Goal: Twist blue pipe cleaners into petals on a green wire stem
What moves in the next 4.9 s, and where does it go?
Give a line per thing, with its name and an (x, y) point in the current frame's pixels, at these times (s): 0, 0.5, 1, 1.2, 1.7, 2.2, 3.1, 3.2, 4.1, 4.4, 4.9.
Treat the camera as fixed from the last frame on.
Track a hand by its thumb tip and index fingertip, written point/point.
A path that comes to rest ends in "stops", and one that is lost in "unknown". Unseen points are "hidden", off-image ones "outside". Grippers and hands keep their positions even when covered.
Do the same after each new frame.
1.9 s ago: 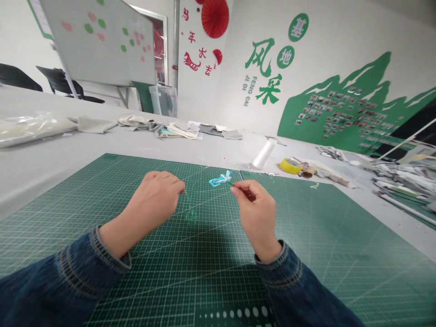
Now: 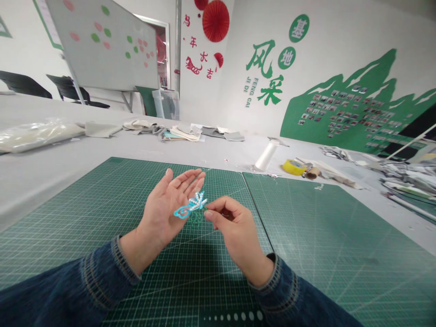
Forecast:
blue and white flower on green wire stem: (195, 205) (216, 187) (218, 185) (216, 188) (205, 212) (193, 223) (195, 210) (197, 207) (221, 185) (217, 188) (223, 186)
left hand: (175, 170)/(194, 170) (203, 190)/(218, 204) (210, 204)/(210, 213) (212, 210)/(210, 215) (203, 206)/(206, 210) (204, 207)/(204, 212) (207, 212)/(206, 214) (209, 212)/(208, 215) (208, 198)/(205, 215) (210, 203)/(201, 222) (204, 202)/(202, 213)
right hand: (206, 212)/(208, 213) (222, 198)/(223, 199) (227, 194)/(227, 197) (228, 195)/(227, 198) (216, 208)/(211, 215) (208, 217)/(206, 220) (210, 212)/(209, 213) (213, 208)/(210, 206) (232, 194)/(228, 192) (232, 195)/(225, 195) (236, 194)/(229, 194)

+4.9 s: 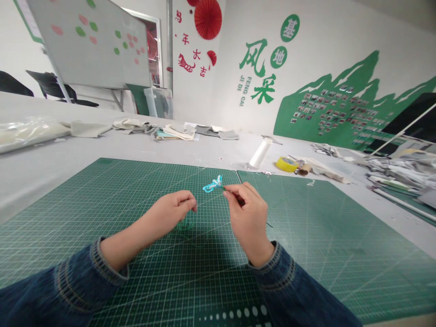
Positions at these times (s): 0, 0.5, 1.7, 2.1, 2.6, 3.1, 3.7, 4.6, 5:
blue and white flower on green wire stem: (216, 184) (205, 197) (210, 190) (193, 212) (205, 193) (205, 194) (184, 223) (204, 197) (188, 217)
left hand: (198, 202)/(195, 213) (198, 209)/(202, 210) (203, 217)/(208, 218) (195, 196)/(198, 200) (202, 204)/(201, 208) (200, 213)/(206, 212) (192, 196)/(191, 197) (202, 212)/(204, 217) (194, 197)/(195, 200)
right hand: (230, 192)/(223, 193) (218, 201)/(211, 202) (224, 196)/(221, 199) (209, 210)/(203, 216) (216, 200)/(216, 203) (220, 198)/(214, 200) (202, 215)/(196, 221) (218, 201)/(211, 204) (206, 212)/(198, 218)

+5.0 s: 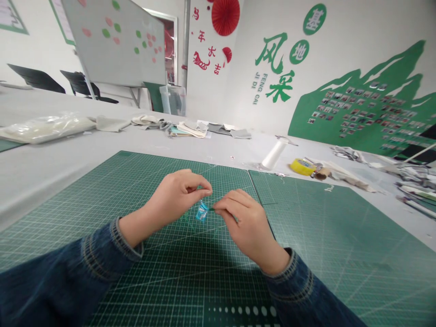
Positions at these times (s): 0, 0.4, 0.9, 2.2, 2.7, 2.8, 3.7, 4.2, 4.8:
blue and white flower on green wire stem: (203, 210) (219, 192) (222, 188) (225, 184) (209, 203) (204, 207) (221, 189) (212, 201) (219, 189)
left hand: (209, 192)/(210, 195) (219, 201)/(215, 205) (223, 209)/(225, 212) (222, 207)/(225, 212) (210, 191)/(212, 193) (209, 189)/(210, 193) (220, 205)/(221, 210) (212, 193)/(213, 194) (220, 202)/(219, 205)
right hand: (221, 207)/(213, 212) (231, 197)/(231, 200) (235, 196)/(230, 197) (237, 193)/(232, 191) (225, 203)/(214, 206) (222, 206)/(212, 207) (236, 195)/(227, 196) (227, 203)/(219, 205) (231, 195)/(228, 198)

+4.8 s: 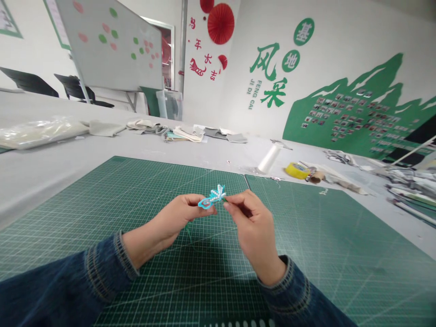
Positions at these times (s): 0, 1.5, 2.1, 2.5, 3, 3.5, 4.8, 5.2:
blue and white flower on green wire stem: (215, 197) (211, 203) (217, 195) (210, 202) (198, 222) (218, 196) (211, 201) (201, 224)
left hand: (216, 211)/(215, 213) (208, 203)/(209, 206) (215, 216)/(220, 216) (211, 217)/(214, 215) (205, 203)/(207, 206) (215, 209)/(217, 213) (212, 216)/(211, 217) (205, 208)/(207, 211)
right hand: (227, 203)/(224, 206) (220, 209)/(220, 211) (226, 204)/(223, 202) (223, 211)/(216, 216) (214, 215)/(206, 219) (224, 204)/(225, 204) (223, 208)/(219, 216) (216, 217)/(210, 223)

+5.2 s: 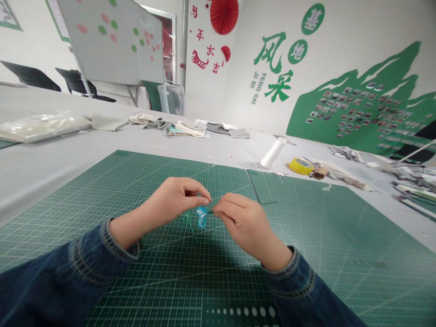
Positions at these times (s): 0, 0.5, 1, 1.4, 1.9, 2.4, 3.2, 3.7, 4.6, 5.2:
blue and white flower on green wire stem: (203, 215) (213, 197) (221, 186) (215, 191) (201, 210) (211, 193) (211, 195) (199, 214) (213, 192) (218, 188)
left hand: (208, 200)/(209, 203) (210, 201)/(208, 202) (218, 207)/(220, 212) (214, 211)/(219, 209) (205, 191)/(207, 195) (212, 200)/(213, 205) (211, 206)/(215, 208) (203, 196)/(206, 200) (215, 214)/(213, 212) (220, 209)/(218, 210)
right hand: (218, 209)/(212, 215) (222, 202)/(225, 205) (224, 196)/(228, 199) (228, 199)/(224, 205) (218, 209)/(207, 212) (222, 198)/(224, 201) (224, 199)/(218, 204) (215, 209)/(211, 215) (220, 200)/(222, 201) (224, 198)/(226, 198)

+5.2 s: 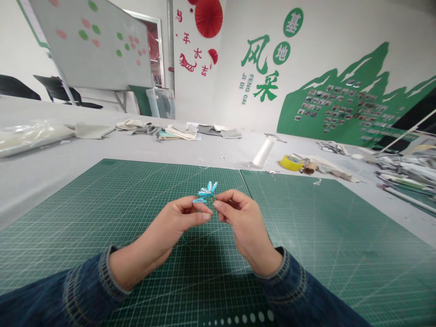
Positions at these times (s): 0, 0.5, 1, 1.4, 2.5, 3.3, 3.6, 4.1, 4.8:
blue and white flower on green wire stem: (207, 193) (205, 193) (206, 192) (207, 192) (210, 189) (194, 213) (188, 223) (204, 196) (205, 193)
left hand: (210, 216)/(209, 217) (209, 212)/(209, 211) (208, 217)/(214, 212) (201, 210)/(205, 210) (211, 211)/(210, 213) (198, 214)/(203, 212) (196, 205)/(199, 208) (207, 208)/(207, 213) (211, 215)/(215, 216)
right hand: (214, 203)/(217, 203) (215, 202)/(217, 201) (223, 200)/(220, 204) (213, 210)/(207, 213) (216, 201)/(219, 201) (213, 209)/(208, 216) (206, 216)/(199, 225) (212, 205)/(216, 205) (219, 202)/(218, 203)

